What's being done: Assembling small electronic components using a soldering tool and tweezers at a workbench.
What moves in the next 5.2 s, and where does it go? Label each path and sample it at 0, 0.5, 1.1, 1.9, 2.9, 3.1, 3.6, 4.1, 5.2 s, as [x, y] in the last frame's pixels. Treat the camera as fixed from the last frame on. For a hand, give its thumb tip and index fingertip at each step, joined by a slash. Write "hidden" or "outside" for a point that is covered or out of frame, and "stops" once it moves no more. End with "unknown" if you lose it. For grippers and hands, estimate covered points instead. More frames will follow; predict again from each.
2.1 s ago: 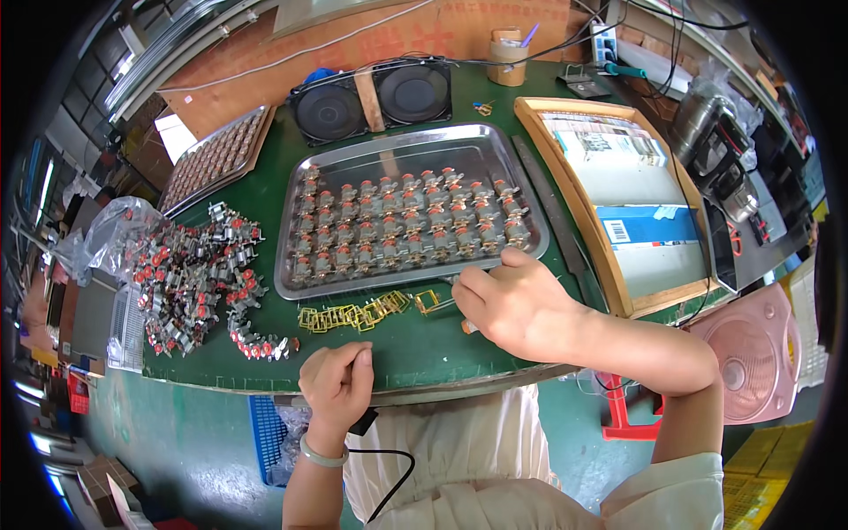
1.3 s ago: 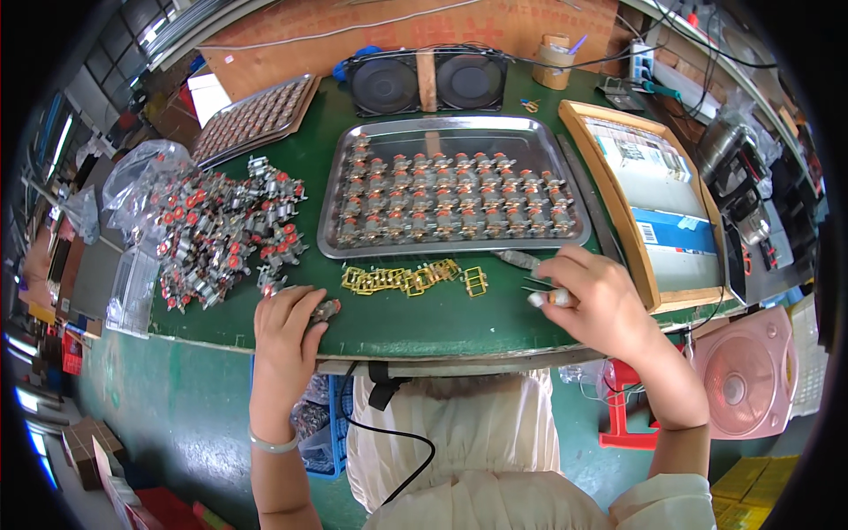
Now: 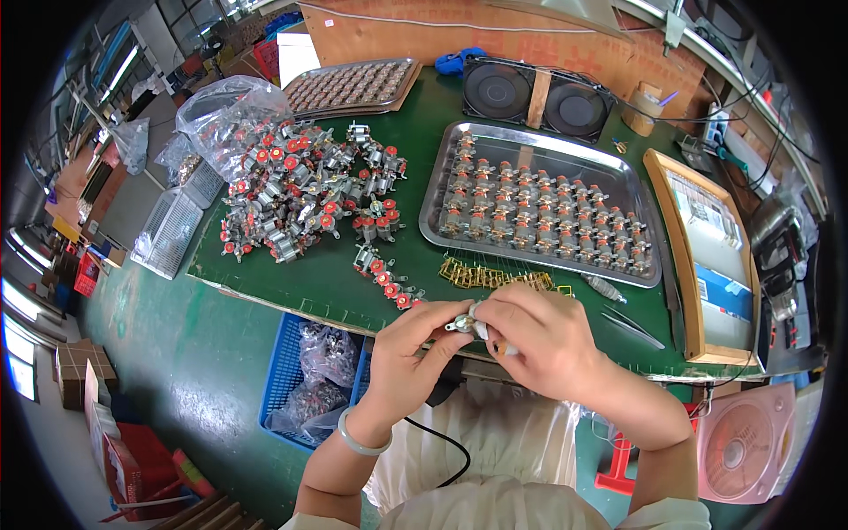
orange-handled screwdriver: [507, 347] [565, 305] [573, 325] [580, 318] [516, 371] [514, 367] [497, 367] [503, 370] [565, 285]
small silver motor with red cap: [462, 323] [480, 302] [479, 313] [524, 322] [453, 322] [449, 317] [434, 327] hidden [511, 324]
small brass rectangular frame: [560, 290] [560, 293] [560, 297] [535, 317] [461, 336] [458, 331] [446, 336] hidden [508, 324]
left hand: [465, 335]/[464, 303] [479, 318]/[471, 285] [464, 313]/[469, 304] [514, 324]/[513, 309] [438, 333]/[441, 298] [433, 329]/[435, 296] [426, 341]/[413, 302] unknown
right hand: [493, 334]/[487, 312] [535, 315]/[539, 288] [577, 322]/[563, 286] [547, 326]/[543, 290] [513, 385]/[514, 353] [505, 381]/[507, 347] [505, 378]/[494, 354] [516, 353]/[503, 372] [562, 296]/[581, 234]

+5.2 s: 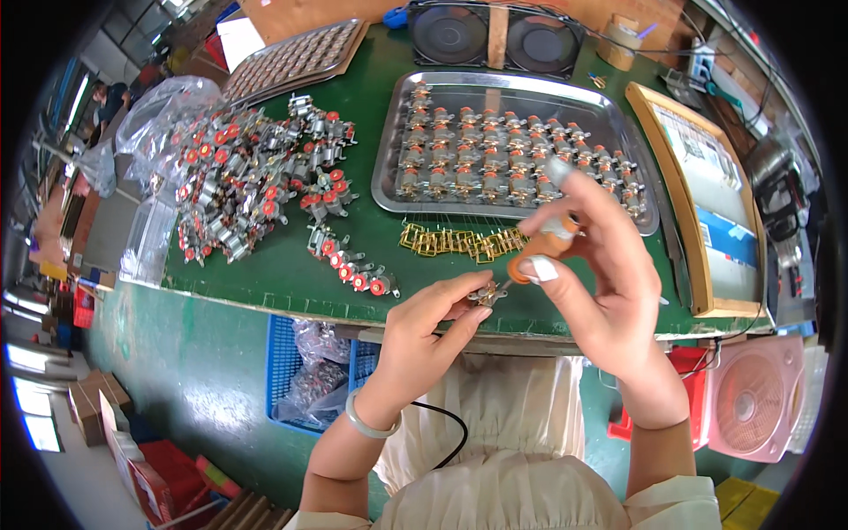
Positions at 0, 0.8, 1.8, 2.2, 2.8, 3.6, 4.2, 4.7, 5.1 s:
orange-handled screwdriver: [541, 252] [528, 233] [530, 241] [577, 267] [565, 284] [550, 320] [544, 335] [565, 306] [624, 284]
metal tweezers: [662, 301] [662, 301] [662, 301] [662, 301] [662, 301] [662, 301] [662, 301] [662, 301] [612, 277]
small silver motor with red cap: [486, 294] [490, 296] [481, 293] [471, 289] [486, 304] [491, 295] [492, 293] [503, 292] [492, 279]
small brass rectangular frame: [482, 297] [486, 299] [477, 295] [467, 284] [485, 317] [485, 295] [485, 292] [496, 289] [489, 284]
left hand: [480, 314]/[482, 280] [479, 311]/[483, 280] [478, 309]/[477, 278] [455, 302]/[467, 268] [457, 294]/[484, 272] [474, 300]/[471, 283] [472, 299]/[468, 284] [481, 292]/[484, 279] [468, 287]/[467, 277]
right hand: [538, 264]/[554, 184] [526, 242]/[511, 182] [505, 241]/[541, 229] [541, 279]/[543, 257] [522, 288]/[516, 273] [506, 323]/[500, 299] [501, 317]/[524, 293] [529, 311]/[516, 296] [625, 285]/[629, 272]

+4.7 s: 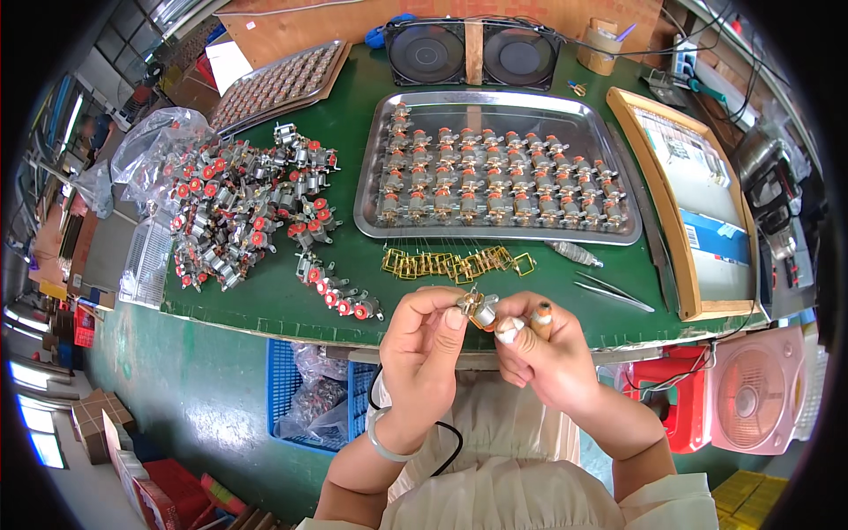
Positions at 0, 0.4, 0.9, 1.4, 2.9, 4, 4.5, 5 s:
orange-handled screwdriver: [541, 321] [606, 293] [567, 352] [557, 345] [590, 149] [368, 324] [378, 339] [390, 334]
metal tweezers: [615, 291] [592, 287] [534, 327] [518, 325] [557, 308] stops
small silver motor with red cap: [478, 310] [466, 298] [481, 301] [486, 304] [581, 140] hidden hidden hidden
chain of red-capped motors: [331, 290] [331, 290] [331, 290] [331, 290] [331, 290] [309, 273] [327, 305] [325, 298]
left hand: [456, 312]/[459, 299] [444, 307]/[443, 298] [471, 318]/[467, 306] [479, 329]/[472, 310] [489, 310]/[449, 259] [347, 309]/[350, 296] [350, 336]/[346, 325] [356, 333]/[346, 320]
right hand: [505, 327]/[493, 313] [608, 294]/[610, 281] [547, 346]/[546, 315] [529, 349]/[527, 325] [604, 157]/[589, 143] [377, 322]/[379, 303] [375, 352]/[381, 305] [388, 342]/[385, 309]

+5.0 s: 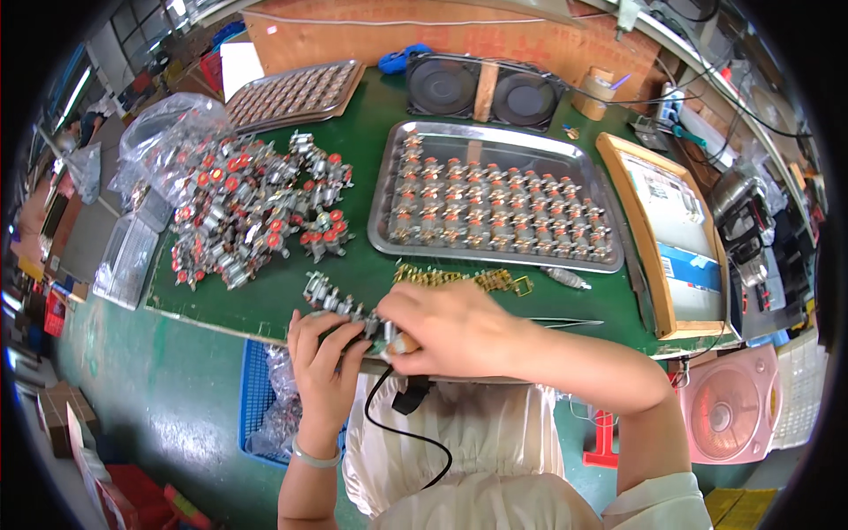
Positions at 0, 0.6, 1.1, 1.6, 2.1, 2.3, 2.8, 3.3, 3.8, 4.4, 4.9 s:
orange-handled screwdriver: [403, 343] [466, 356] [539, 301] [533, 305] [536, 304] [533, 306] [539, 315] [594, 335] [505, 353] [509, 344] [504, 344]
small silver motor with red cap: [380, 331] [426, 342] [431, 320] [452, 323] [484, 326] [477, 324] [480, 320] [459, 302] [443, 293] [437, 292] [435, 297]
small brass rectangular frame: [522, 285] [522, 285] [521, 285] [520, 285] [494, 325] [482, 319] [475, 317] [462, 318] [452, 305] [447, 302] [444, 309]
left hand: [362, 344]/[356, 329] [425, 356]/[422, 325] [431, 336]/[421, 311] [435, 326]/[438, 313] [467, 334]/[466, 317] [466, 329]/[463, 315] [468, 332]/[461, 308] [450, 313]/[444, 278] [428, 303]/[430, 274] [428, 306]/[418, 270] [425, 314]/[412, 276]
right hand: [400, 351]/[400, 319] [465, 341]/[446, 325] [509, 313]/[512, 289] [547, 301]/[522, 266] [512, 329]/[500, 288] [502, 330]/[492, 286] [503, 327]/[508, 289] [589, 324]/[580, 302] [503, 353]/[503, 334] [506, 349]/[508, 323] [522, 332]/[501, 342]

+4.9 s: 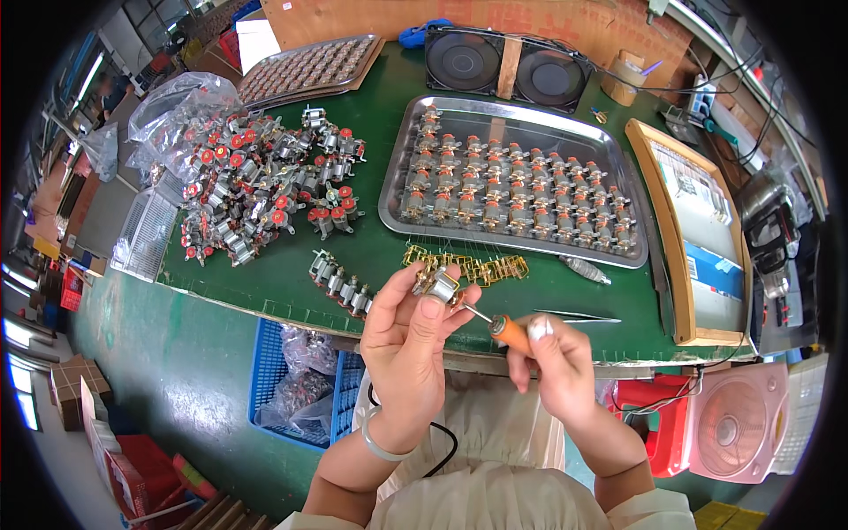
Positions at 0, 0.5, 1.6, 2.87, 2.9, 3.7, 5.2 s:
orange-handled screwdriver: [515, 337] [528, 334] [537, 262] [526, 258] [526, 256] [526, 240] [570, 303]
small silver motor with red cap: [440, 285] [446, 287] [495, 313] [492, 309] [493, 309] [491, 303] [490, 316]
small brass rectangular frame: [452, 297] [458, 299] [491, 315] [489, 311] [489, 311] [487, 306] [490, 329]
left hand: [430, 300]/[420, 259] [439, 303]/[428, 262] [486, 328]/[491, 298] [485, 325]/[491, 297] [485, 324]/[490, 297] [488, 318]/[488, 291] [470, 301]/[492, 286]
right hand: [536, 326]/[512, 334] [546, 313]/[531, 319] [550, 275]/[535, 212] [546, 260]/[513, 221] [544, 261]/[513, 222] [527, 231]/[519, 184] [530, 301]/[516, 289]

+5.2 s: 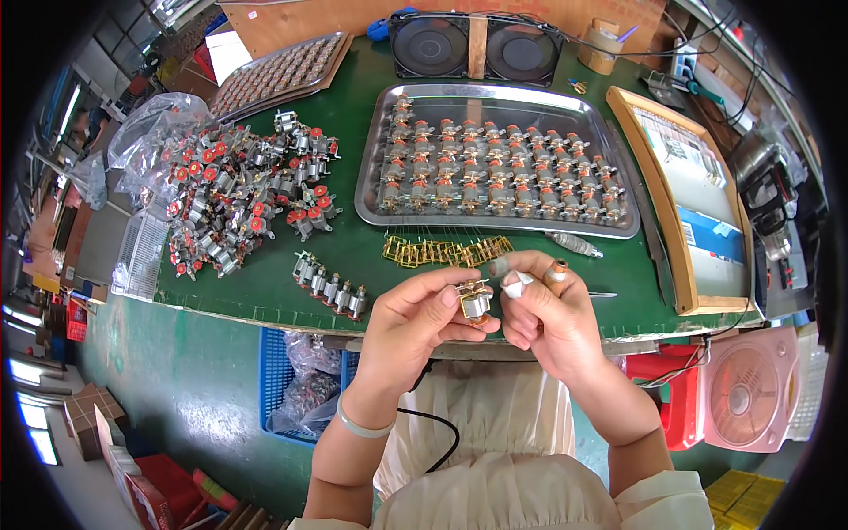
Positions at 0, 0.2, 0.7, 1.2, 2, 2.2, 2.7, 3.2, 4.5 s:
orange-handled screwdriver: [556, 280] [560, 281] [548, 311] [541, 303] [598, 261] [594, 276] [604, 309] [609, 281] [592, 314]
metal tweezers: [598, 294] [598, 294] [598, 294] [598, 294] [598, 294] [598, 294] [598, 294] [598, 294] [561, 281]
small silver motor with red cap: [474, 301] [480, 302] [482, 298] [479, 288] [482, 272] [492, 257] [493, 241] [498, 252] [506, 273]
small brass rectangular frame: [476, 314] [481, 315] [482, 310] [474, 289] [487, 285] [500, 269] [505, 249] [502, 252] [502, 281]
gray tape-wrapped tool: hidden hidden hidden hidden [574, 243] [565, 256] [551, 274] [582, 262] [602, 242]
left hand: [450, 287]/[474, 270] [454, 288]/[476, 272] [456, 289]/[470, 279] [460, 293]/[453, 278] [456, 274]/[464, 259] [467, 260]/[479, 250] [474, 252]/[483, 241] [480, 258]/[486, 244] [509, 302]/[491, 276]
right hand: [514, 281]/[500, 270] [515, 282]/[505, 271] [510, 315]/[504, 294] [495, 312]/[481, 292] [594, 262]/[604, 241] [590, 277]/[593, 258] [562, 299]/[576, 290] [599, 284]/[607, 267] [550, 308]/[562, 279]

